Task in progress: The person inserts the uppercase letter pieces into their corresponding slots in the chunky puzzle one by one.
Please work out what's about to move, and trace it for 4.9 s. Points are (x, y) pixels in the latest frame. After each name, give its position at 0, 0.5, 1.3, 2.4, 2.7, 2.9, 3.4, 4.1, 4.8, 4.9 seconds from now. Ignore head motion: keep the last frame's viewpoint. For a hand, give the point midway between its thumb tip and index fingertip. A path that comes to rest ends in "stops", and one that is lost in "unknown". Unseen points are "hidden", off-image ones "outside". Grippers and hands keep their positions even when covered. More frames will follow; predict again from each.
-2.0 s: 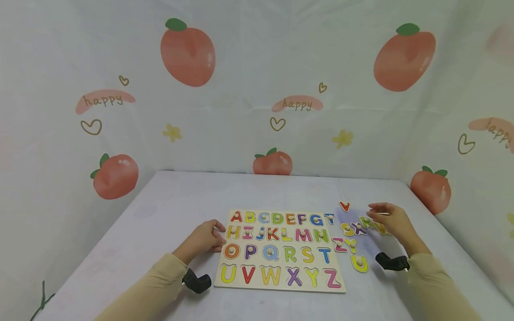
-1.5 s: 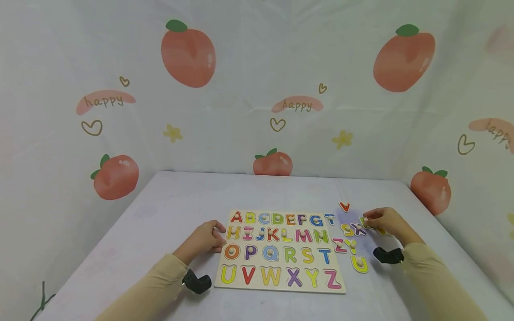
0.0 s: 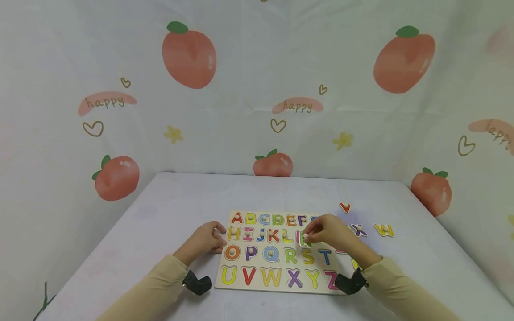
green letter R piece: (304, 238) (290, 254) stops
yellow letter S piece: (348, 231) (348, 231) (348, 231) (348, 231) (348, 231) (348, 231) (347, 231) (341, 222) (309, 252) (308, 254)
right hand: (303, 240) (288, 254) (287, 256) (343, 219) (351, 221) (348, 226) (347, 233) (339, 225) (308, 254) (307, 256)

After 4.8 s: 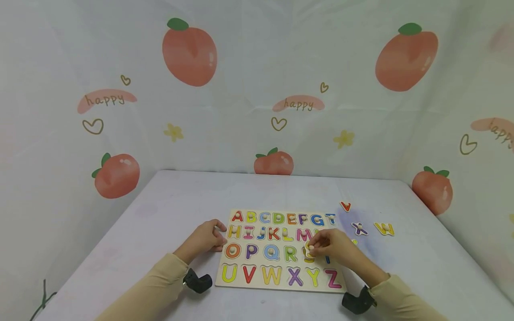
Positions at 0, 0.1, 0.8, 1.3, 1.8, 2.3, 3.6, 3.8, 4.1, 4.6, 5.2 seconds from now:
blue letter T piece: (331, 218) (331, 218) (331, 218) (331, 218) (331, 218) (331, 218) (331, 217) (332, 215) (333, 216) (326, 249) (325, 254)
right hand: (309, 252) (308, 254) (306, 258) (305, 258) (313, 244) (348, 210) (331, 220) (332, 217) (332, 220) (327, 250) (325, 259)

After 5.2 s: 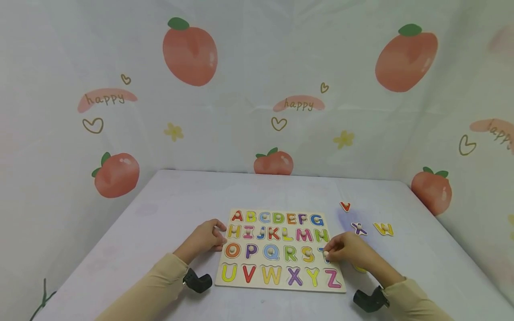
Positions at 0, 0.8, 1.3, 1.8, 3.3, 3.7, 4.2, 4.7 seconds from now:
yellow letter U piece: (361, 269) (361, 269) (361, 269) (361, 269) (324, 248) (281, 253) (241, 264) (228, 272)
right hand: (325, 259) (325, 257) (344, 239) (354, 257) (321, 251) (279, 255) (238, 267) (225, 276)

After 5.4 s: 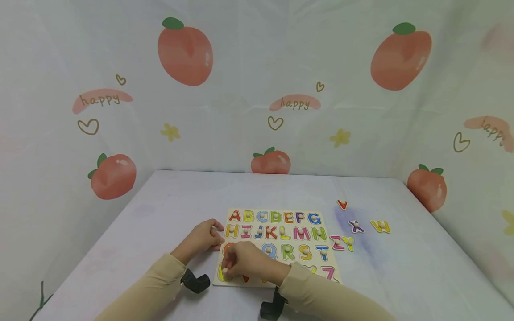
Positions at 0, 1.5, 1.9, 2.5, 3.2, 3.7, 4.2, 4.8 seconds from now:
red letter V piece: (342, 204) (342, 204) (342, 204) (342, 203) (311, 201) (272, 234) (246, 271) (245, 272)
right hand: (221, 276) (339, 195) (341, 201) (341, 204) (309, 201) (270, 235) (244, 270) (241, 273)

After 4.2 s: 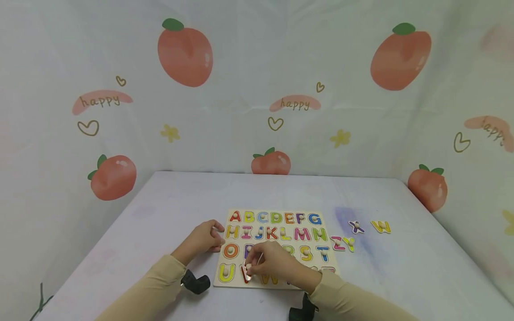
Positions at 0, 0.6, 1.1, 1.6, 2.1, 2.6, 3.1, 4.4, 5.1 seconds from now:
yellow letter W piece: (381, 227) (381, 227) (381, 227) (381, 227) (381, 227) (381, 227) (379, 225) (313, 219) (270, 263)
right hand: (245, 271) (242, 274) (242, 274) (275, 237) (352, 198) (379, 213) (378, 226) (314, 223) (270, 267)

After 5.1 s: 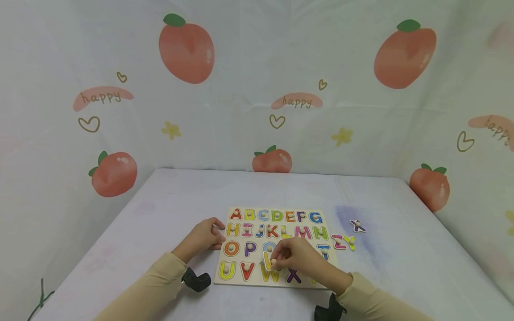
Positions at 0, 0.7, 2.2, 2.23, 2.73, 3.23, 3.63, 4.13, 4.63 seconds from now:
yellow letter W piece: (271, 261) (268, 272) stops
purple letter X piece: (357, 226) (357, 226) (357, 226) (357, 226) (357, 226) (356, 225) (356, 225) (343, 216) (313, 238)
right hand: (270, 266) (267, 277) (308, 238) (312, 235) (357, 213) (355, 225) (356, 227) (342, 218) (313, 241)

